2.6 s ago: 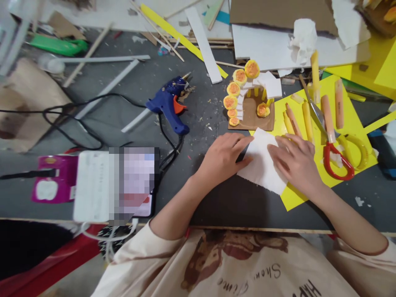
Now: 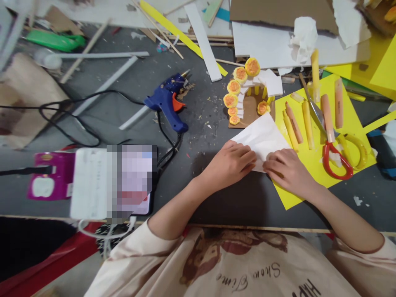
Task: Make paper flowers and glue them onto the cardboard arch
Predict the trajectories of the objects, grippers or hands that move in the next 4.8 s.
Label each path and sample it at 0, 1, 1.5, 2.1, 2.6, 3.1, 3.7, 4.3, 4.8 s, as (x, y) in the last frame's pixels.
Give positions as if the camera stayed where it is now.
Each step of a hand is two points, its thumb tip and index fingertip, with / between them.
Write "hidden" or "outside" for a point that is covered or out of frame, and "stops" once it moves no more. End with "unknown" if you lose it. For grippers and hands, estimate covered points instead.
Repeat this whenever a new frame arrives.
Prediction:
left hand: (253, 161)/(250, 165) (256, 166)/(252, 167) (249, 159)/(240, 165) (246, 161)/(259, 151) (246, 162)/(258, 147) (240, 158)/(249, 145) (235, 158)/(255, 148) (245, 159)/(258, 142) (239, 155)/(249, 138)
right hand: (266, 168)/(265, 170) (263, 167)/(267, 168) (266, 161)/(271, 167) (267, 167)/(258, 159) (264, 164)/(260, 153) (267, 158)/(267, 148) (274, 163)/(257, 153) (266, 164)/(261, 148) (268, 158)/(267, 142)

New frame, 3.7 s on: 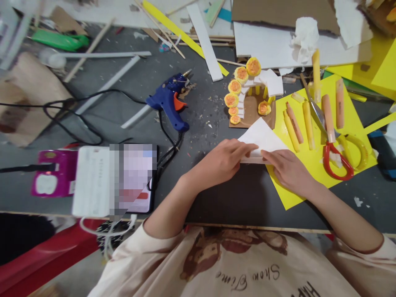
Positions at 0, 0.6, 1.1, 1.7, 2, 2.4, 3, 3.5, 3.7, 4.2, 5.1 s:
white tissue paper: (260, 142) (261, 142) (259, 143) (258, 143) (261, 142) (260, 143) (257, 145) (258, 146) (261, 146) (260, 146) (257, 149)
left hand: (235, 158)/(256, 148) (245, 159)/(259, 142) (239, 154)/(250, 137) (232, 149)/(243, 137) (235, 152)/(254, 145) (245, 159)/(253, 146) (235, 152)/(239, 144) (234, 151)/(246, 148) (234, 154)/(258, 143) (246, 159)/(255, 140) (238, 153)/(254, 144)
right hand: (274, 163)/(258, 153) (266, 164)/(261, 148) (268, 158)/(268, 141) (274, 160)/(263, 154) (271, 163)/(267, 163) (271, 159)/(266, 159) (272, 156)/(271, 155) (271, 161)/(259, 157) (268, 164)/(256, 159) (270, 161)/(266, 160) (274, 156)/(266, 153)

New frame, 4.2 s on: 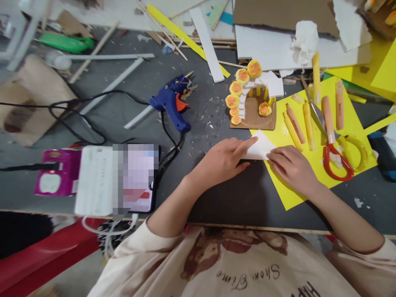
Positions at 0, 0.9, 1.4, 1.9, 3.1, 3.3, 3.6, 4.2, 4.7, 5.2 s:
white tissue paper: (260, 147) (257, 150) (259, 155) (259, 153) (264, 141) (266, 135) (264, 131) (259, 132) (255, 143) (253, 155)
left hand: (246, 160)/(256, 141) (239, 153)/(255, 145) (248, 162)/(264, 144) (244, 151)/(248, 153) (267, 154)/(257, 151) (271, 147)/(261, 146) (263, 136)/(257, 137) (262, 144)/(261, 135) (259, 134)/(252, 139) (250, 128)/(249, 133)
right hand: (270, 161)/(266, 160) (274, 157)/(266, 153) (267, 167)/(264, 163) (273, 160)/(266, 159) (267, 157)/(270, 160) (264, 143)/(271, 155) (264, 139)/(268, 152) (260, 147)/(261, 141) (255, 151)/(256, 126) (253, 161)/(241, 136)

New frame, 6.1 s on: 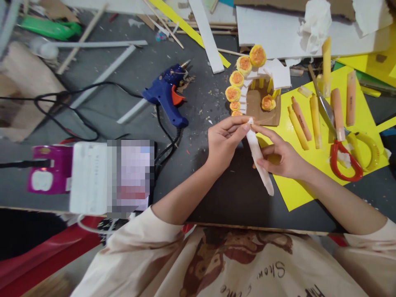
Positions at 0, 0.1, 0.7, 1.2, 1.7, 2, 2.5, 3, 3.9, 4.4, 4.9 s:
left hand: (252, 125)/(251, 120) (252, 124)/(251, 120) (250, 123)/(250, 123) (254, 125)/(245, 120) (254, 126)/(244, 124) (254, 125)/(247, 125) (251, 127)/(245, 125) (254, 125)/(245, 127) (256, 129)/(247, 128) stops
right hand: (254, 162)/(248, 127) (255, 162)/(248, 127) (255, 160)/(248, 125) (255, 160)/(248, 127) (254, 158)/(246, 127) (255, 156)/(248, 126) (257, 157)/(248, 132) (255, 156)/(246, 135) (255, 155)/(251, 132) stops

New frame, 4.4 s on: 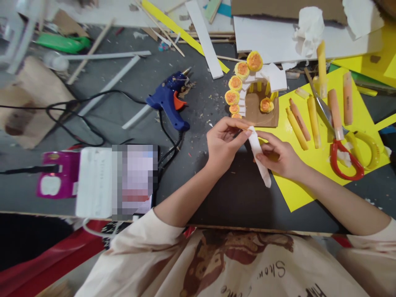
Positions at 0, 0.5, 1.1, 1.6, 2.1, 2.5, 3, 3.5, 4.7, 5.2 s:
white tissue paper: (257, 153) (259, 154) (260, 156) (259, 156) (262, 154) (262, 151) (265, 147) (264, 144) (261, 141) (261, 144)
left hand: (255, 131)/(247, 129) (254, 131)/(249, 130) (253, 130)/(249, 132) (253, 131)/(248, 136) (256, 132)/(257, 127) (257, 134)/(252, 130) (259, 136)/(251, 134) (265, 139)/(249, 137) (267, 146)/(251, 143) (269, 149)/(260, 145)
right hand: (255, 156)/(248, 135) (256, 156)/(249, 134) (256, 157)/(249, 134) (256, 158)/(248, 135) (259, 155)/(251, 133) (261, 153)/(255, 134) (263, 150)/(255, 135) (265, 149)/(251, 137) (266, 144)/(260, 139) (268, 144)/(267, 144)

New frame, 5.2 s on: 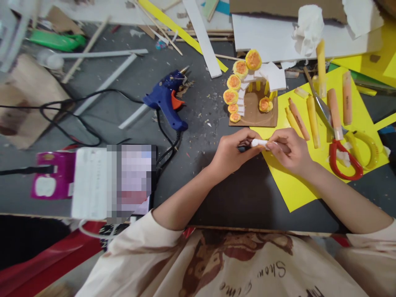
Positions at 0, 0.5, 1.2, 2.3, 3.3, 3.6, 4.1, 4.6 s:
left hand: (268, 149)/(259, 145) (268, 144)/(256, 140) (261, 148)/(263, 144) (257, 149)/(257, 147) (258, 145)/(262, 142) (261, 148)/(257, 147) stops
right hand: (267, 144)/(266, 144) (262, 149)/(258, 147) (261, 141)/(263, 147) (259, 147)/(263, 154) (267, 138)/(263, 143) (264, 140)/(268, 143) (262, 141)/(264, 146) (264, 146)/(257, 144)

